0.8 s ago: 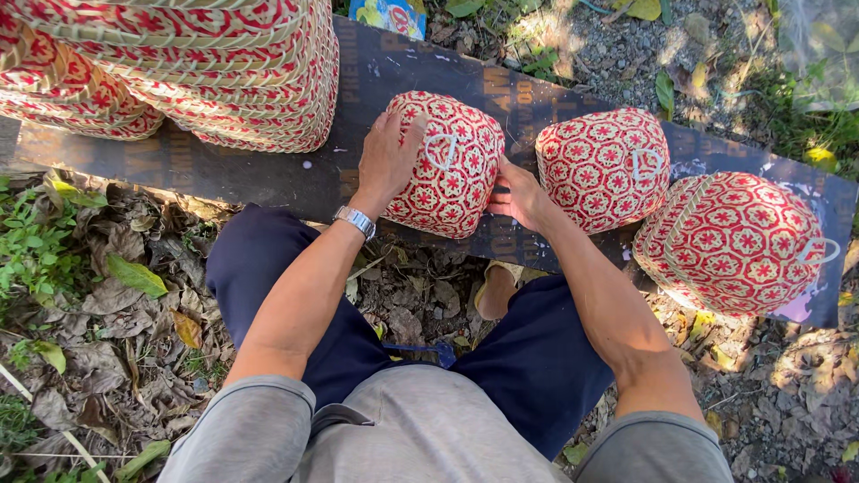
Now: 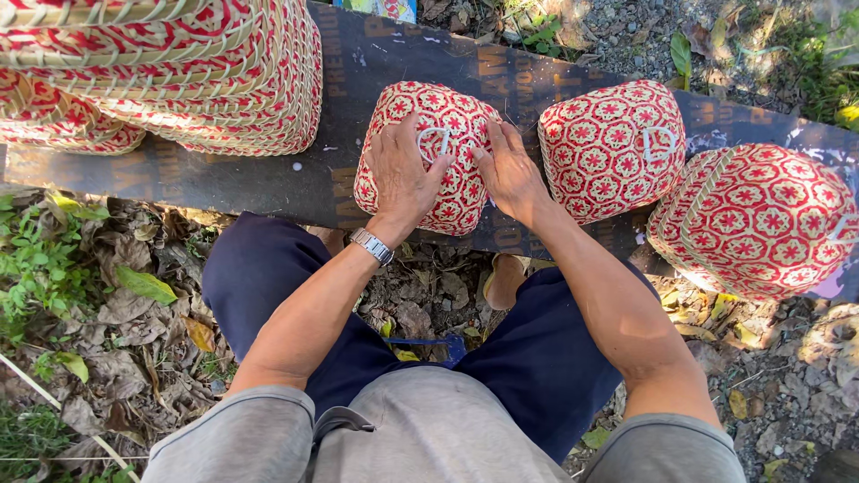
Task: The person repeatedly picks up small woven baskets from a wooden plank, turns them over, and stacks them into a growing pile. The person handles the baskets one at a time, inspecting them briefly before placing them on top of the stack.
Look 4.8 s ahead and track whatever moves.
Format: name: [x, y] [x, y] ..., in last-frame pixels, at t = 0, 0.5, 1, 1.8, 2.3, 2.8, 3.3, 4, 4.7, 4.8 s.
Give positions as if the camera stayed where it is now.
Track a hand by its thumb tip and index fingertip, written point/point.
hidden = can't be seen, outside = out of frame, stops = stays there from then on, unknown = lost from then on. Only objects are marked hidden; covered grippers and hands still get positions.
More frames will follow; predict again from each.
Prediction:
small red and cream woven basket: [429, 157] [425, 161] [426, 173] [430, 188] [428, 196] [440, 146] [497, 118] [496, 110] [495, 97] [490, 102]
left hand: [449, 159]/[417, 112] [454, 169]/[478, 131] [442, 170]/[452, 128] [436, 203]/[468, 178] [432, 194]/[458, 159] [330, 116]/[322, 83] [379, 127]/[364, 85] [407, 172]/[388, 103] stops
right hand: [478, 151]/[495, 119] [477, 154]/[493, 121] [486, 151]/[504, 115] [485, 154]/[495, 153] [470, 166]/[480, 167] [576, 119]/[540, 119] [476, 182]/[484, 137] [497, 121]/[479, 98] [504, 104]/[489, 76] [515, 105]/[509, 79]

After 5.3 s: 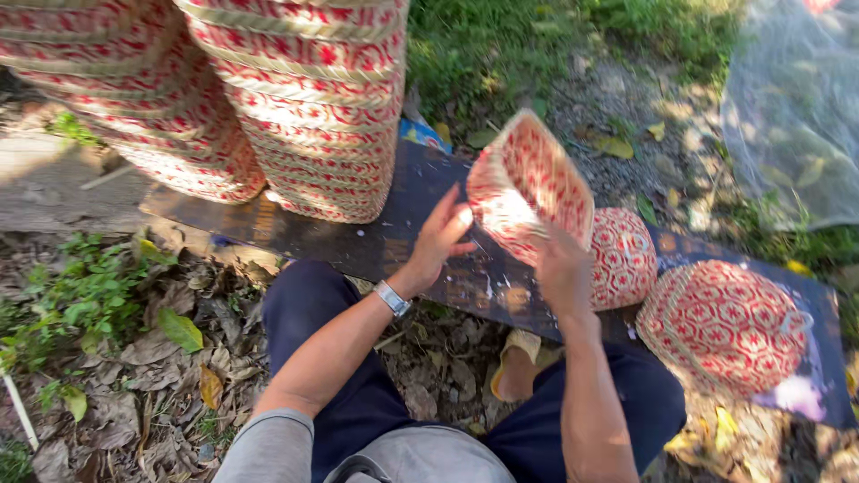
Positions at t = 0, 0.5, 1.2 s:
small red and cream woven basket: [530, 190] [593, 187] [581, 169]
left hand: [464, 216]/[458, 190] [492, 233]/[484, 196] [519, 211]/[505, 171]
right hand: [538, 249]/[532, 231] [648, 237]/[665, 201] [616, 239]/[636, 209]

